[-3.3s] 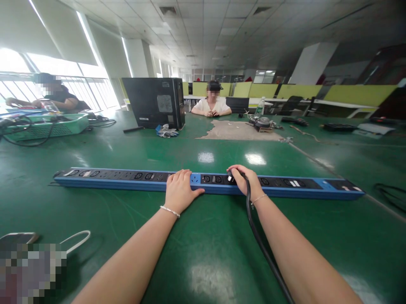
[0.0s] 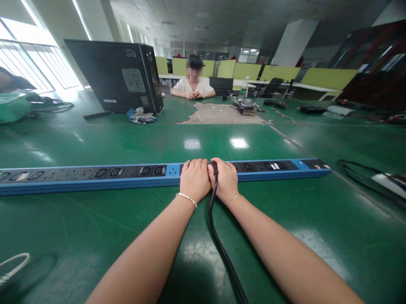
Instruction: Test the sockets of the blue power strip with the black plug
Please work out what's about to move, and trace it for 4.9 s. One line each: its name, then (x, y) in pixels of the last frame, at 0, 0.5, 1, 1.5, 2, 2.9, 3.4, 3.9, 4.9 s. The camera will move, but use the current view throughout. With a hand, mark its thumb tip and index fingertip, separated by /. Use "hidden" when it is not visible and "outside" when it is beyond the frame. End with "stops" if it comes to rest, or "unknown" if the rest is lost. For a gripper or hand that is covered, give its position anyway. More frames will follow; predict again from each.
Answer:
black plug with cable: (214, 168) (249, 147) (265, 163) (263, 165) (264, 165) (263, 165) (301, 162) (294, 162) (326, 161)
left hand: (209, 168)/(208, 163) (220, 178)/(207, 161) stops
right hand: (211, 165)/(210, 162) (249, 147)/(248, 143) (264, 160)/(261, 155) (259, 165)/(257, 157) (258, 165)/(257, 157) (259, 164)/(256, 159) (305, 160)/(300, 159) (294, 161)/(291, 159) (330, 160)/(324, 157)

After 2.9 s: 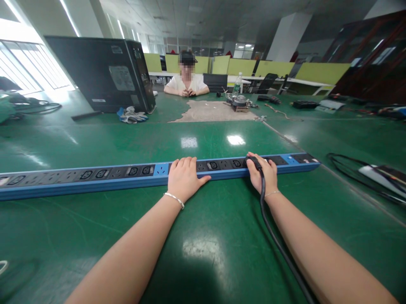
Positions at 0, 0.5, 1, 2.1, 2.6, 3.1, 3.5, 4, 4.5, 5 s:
black plug with cable: (252, 161) (290, 157) (283, 157) (313, 155) (302, 156) (293, 157) (293, 158) (293, 159) (292, 158) (289, 157)
right hand: (248, 161)/(246, 155) (293, 155)/(289, 154) (283, 157)/(281, 155) (317, 155)/(312, 152) unknown

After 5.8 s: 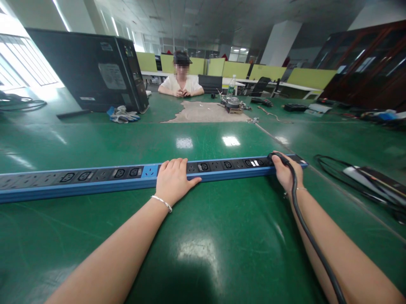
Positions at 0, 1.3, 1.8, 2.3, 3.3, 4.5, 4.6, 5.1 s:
black plug with cable: (273, 157) (272, 160) (273, 160) (291, 150) (243, 160) (242, 163) (243, 162) (206, 163)
right hand: (275, 156)/(273, 154) (272, 160)/(270, 156) (272, 161)/(273, 156) (296, 153)/(288, 149) (242, 158)/(241, 159) (240, 163)/(240, 159) (240, 162)/(240, 158) (207, 163)/(205, 158)

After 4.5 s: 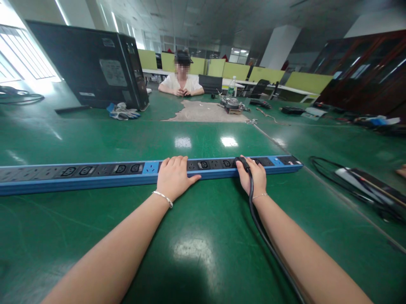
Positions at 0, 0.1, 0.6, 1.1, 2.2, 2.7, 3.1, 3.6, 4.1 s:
black plug with cable: (240, 161) (241, 161) (206, 160) (195, 158) (193, 163) stops
left hand: (199, 175)/(188, 158) (199, 175)/(188, 158) (198, 176)/(186, 156) (189, 178)/(186, 156) (189, 172)/(186, 157) (190, 172)/(188, 151) (190, 172)/(198, 159) (190, 167)/(196, 159) (190, 164)/(196, 157)
right hand: (238, 162)/(239, 157) (239, 161)/(239, 157) (207, 160)/(204, 156) (192, 156)/(193, 152) (190, 163)/(192, 155) (190, 166)/(192, 157) (195, 178)/(197, 158) stops

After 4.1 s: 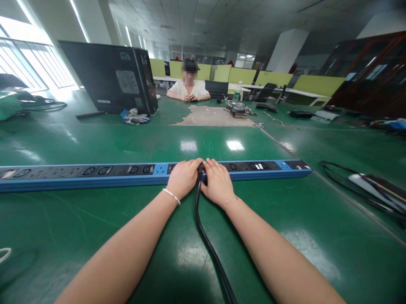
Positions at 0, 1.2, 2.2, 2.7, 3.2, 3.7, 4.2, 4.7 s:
black plug with cable: (201, 168) (155, 161) (160, 168) (159, 169) (161, 167) (160, 168) (108, 160) (112, 165)
left hand: (197, 167)/(203, 160) (158, 164)/(159, 157) (164, 172)/(165, 164) (163, 172)/(164, 164) (165, 171)/(165, 163) (164, 170)/(163, 161) (115, 162)/(114, 154) (117, 168)/(118, 158)

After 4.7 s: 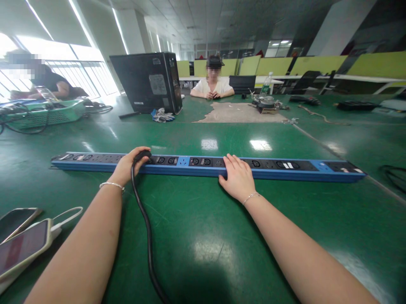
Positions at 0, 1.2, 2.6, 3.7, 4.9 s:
black plug with cable: (145, 155) (147, 160) (146, 159) (179, 155) (181, 162)
left hand: (148, 157)/(149, 150) (151, 162)/(151, 154) (150, 160)/(150, 152) (182, 159)/(183, 151) (185, 164)/(186, 156)

